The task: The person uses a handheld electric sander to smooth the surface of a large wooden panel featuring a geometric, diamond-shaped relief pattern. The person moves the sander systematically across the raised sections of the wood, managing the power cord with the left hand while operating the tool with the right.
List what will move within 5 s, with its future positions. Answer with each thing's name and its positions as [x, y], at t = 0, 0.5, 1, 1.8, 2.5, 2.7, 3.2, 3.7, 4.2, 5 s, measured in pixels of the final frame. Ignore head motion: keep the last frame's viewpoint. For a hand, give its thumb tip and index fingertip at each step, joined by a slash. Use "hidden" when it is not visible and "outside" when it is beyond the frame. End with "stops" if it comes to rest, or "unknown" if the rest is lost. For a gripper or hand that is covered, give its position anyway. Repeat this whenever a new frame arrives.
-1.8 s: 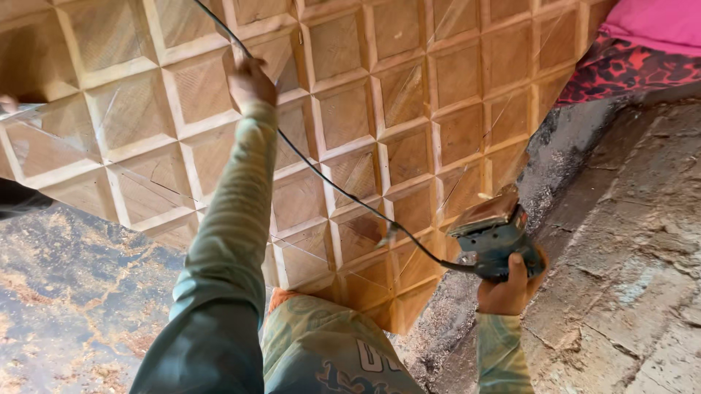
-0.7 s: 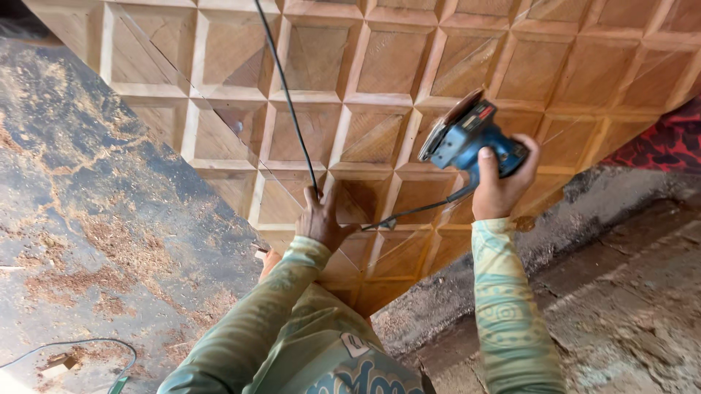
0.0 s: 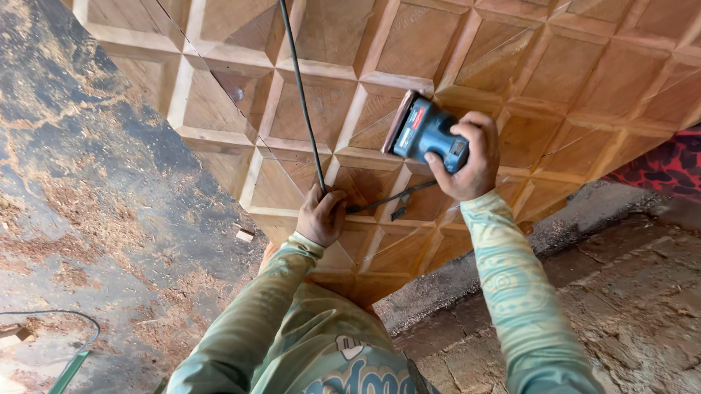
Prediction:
blue electric palm sander: [427, 132] [425, 123] [422, 113] [410, 129] [419, 121] [412, 133] [426, 103] [466, 23] [470, 18] [472, 11]
black power cord: [322, 186] [324, 189] [326, 189] [326, 191] [327, 191] [327, 189] [326, 174] [283, 33] [285, 27] [285, 25]
left hand: [344, 203]/[344, 197] [344, 204]/[345, 195] [345, 204]/[347, 194] [344, 204]/[347, 193] [345, 205]/[349, 193] [345, 204]/[349, 193] [343, 187]/[345, 173] [294, 62]/[298, 18] [297, 62]/[299, 20] [301, 63]/[302, 19]
right hand: [429, 151]/[455, 127] [429, 133]/[454, 112] [426, 127]/[450, 109] [415, 137]/[438, 118] [423, 128]/[446, 112] [417, 144]/[437, 124] [433, 114]/[454, 92] [480, 36]/[500, 7] [477, 31]/[503, 7] [480, 23]/outside

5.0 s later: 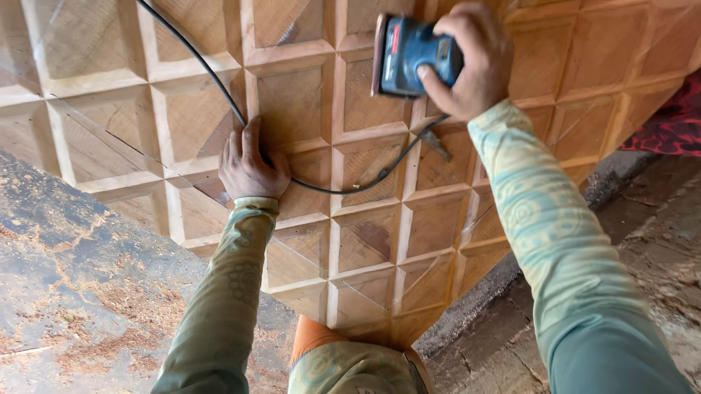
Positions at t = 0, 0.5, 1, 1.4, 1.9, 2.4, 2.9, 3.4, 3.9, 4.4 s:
blue electric palm sander: [416, 58] [423, 76] [425, 70] [425, 80] [422, 84] [427, 40] [427, 54] [423, 73] [426, 62] [413, 64]
right hand: [428, 65]/[444, 37] [429, 80]/[449, 57] [432, 82]/[452, 56] [429, 88]/[450, 64] [433, 96]/[455, 70] [437, 44]/[460, 17] [438, 61]/[460, 35] [434, 80]/[451, 53] [433, 67]/[455, 43] [431, 69]/[447, 42]

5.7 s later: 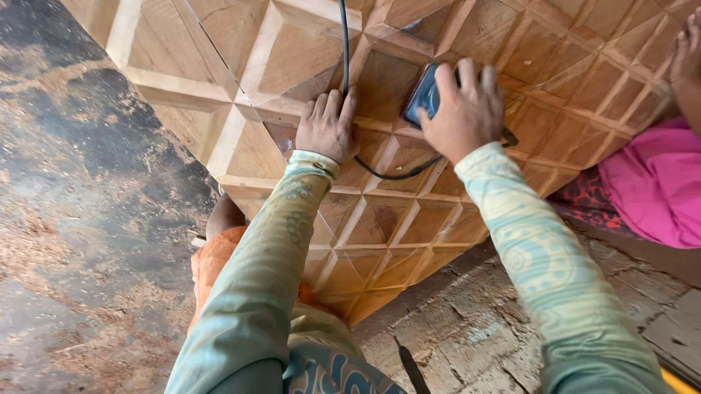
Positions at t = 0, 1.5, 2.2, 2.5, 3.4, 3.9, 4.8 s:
blue electric palm sander: [429, 94] [401, 112] [404, 107] [412, 86] [421, 84] [421, 89] [414, 117]
right hand: [418, 114]/[439, 82] [409, 111]/[411, 93] [406, 111]/[413, 80] [422, 89]/[422, 58] [423, 88]/[429, 56] [422, 95]/[435, 60] [410, 129]/[425, 100]

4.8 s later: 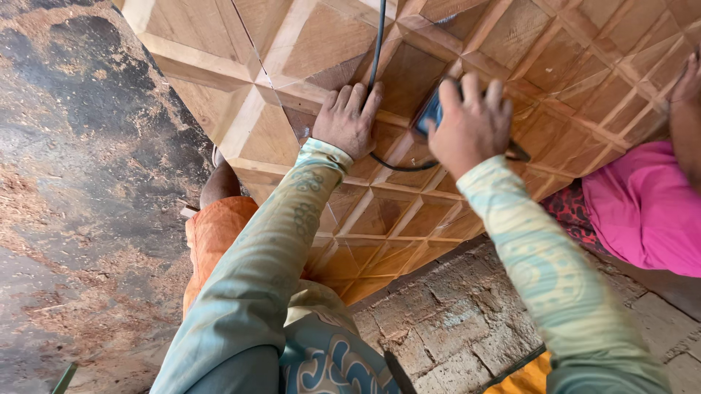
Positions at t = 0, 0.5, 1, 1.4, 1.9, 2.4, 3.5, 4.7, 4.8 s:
blue electric palm sander: [434, 112] [430, 113] [426, 114] [427, 109] [486, 90] [493, 96] [475, 111] [467, 85] [463, 89]
black power cord: [371, 84] [371, 85] [368, 85] [370, 85] [370, 83] [364, 79] [193, 55] [319, 109] [327, 118]
left hand: [366, 118]/[377, 78] [366, 123]/[377, 78] [364, 121]/[376, 79] [366, 121]/[377, 77] [366, 116]/[376, 78] [366, 105]/[370, 82] [212, 74]/[209, 53] [348, 153]/[358, 135] [343, 163]/[357, 149]
right hand: [428, 124]/[447, 96] [423, 132]/[440, 102] [419, 127]/[435, 101] [434, 117]/[437, 101] [483, 109]/[514, 81] [496, 106]/[527, 98] [482, 126]/[508, 116] [467, 102]/[499, 93] [461, 103]/[492, 92]

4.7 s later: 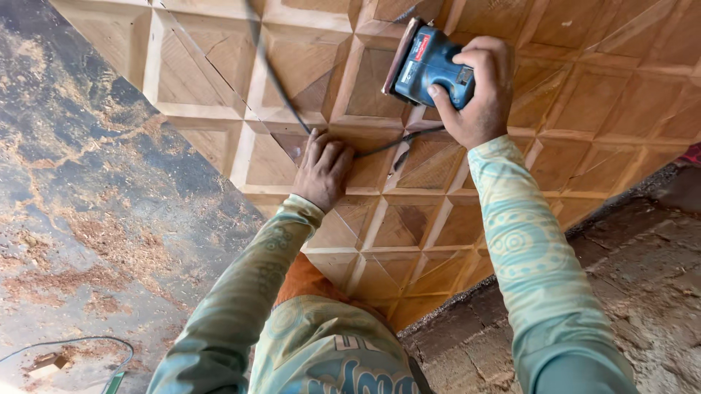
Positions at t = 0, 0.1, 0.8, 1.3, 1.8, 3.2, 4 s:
blue electric palm sander: [428, 68] [425, 73] [425, 75] [424, 74] [421, 79] [425, 70] [414, 101]
black power cord: [309, 131] [318, 138] [307, 147] stops
left hand: [347, 166]/[352, 147] [343, 176]/[353, 161] [344, 184]/[345, 165] [345, 187]/[345, 168] [346, 186]/[346, 171] [346, 186]/[346, 163] [347, 185]/[347, 161]
right hand: [437, 84]/[463, 64] [431, 88]/[454, 66] [431, 91]/[455, 67] [431, 84]/[454, 68] [428, 96]/[448, 78] [437, 84]/[455, 66] [423, 116]/[441, 100]

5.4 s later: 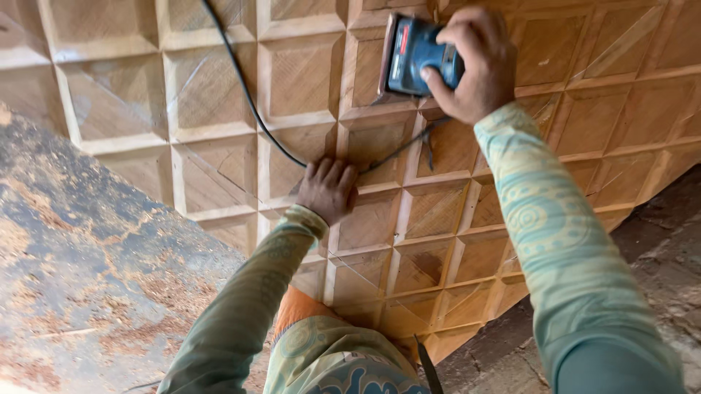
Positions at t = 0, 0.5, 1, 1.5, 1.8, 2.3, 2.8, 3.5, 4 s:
blue electric palm sander: [422, 58] [424, 46] [423, 49] [423, 40] [418, 75] [425, 55] [424, 73] [432, 48] [432, 40]
black power cord: [306, 165] [314, 148] stops
left hand: [351, 184]/[349, 175] [356, 177]/[357, 164] [358, 175]/[358, 164] [358, 174]/[359, 161] stops
right hand: [433, 68]/[447, 46] [432, 53]/[449, 35] [431, 59]/[449, 40] [437, 53]/[454, 32] [425, 81]/[442, 59] [435, 61]/[450, 40] [430, 79]/[450, 59] [439, 53]/[460, 33] [444, 53]/[462, 33]

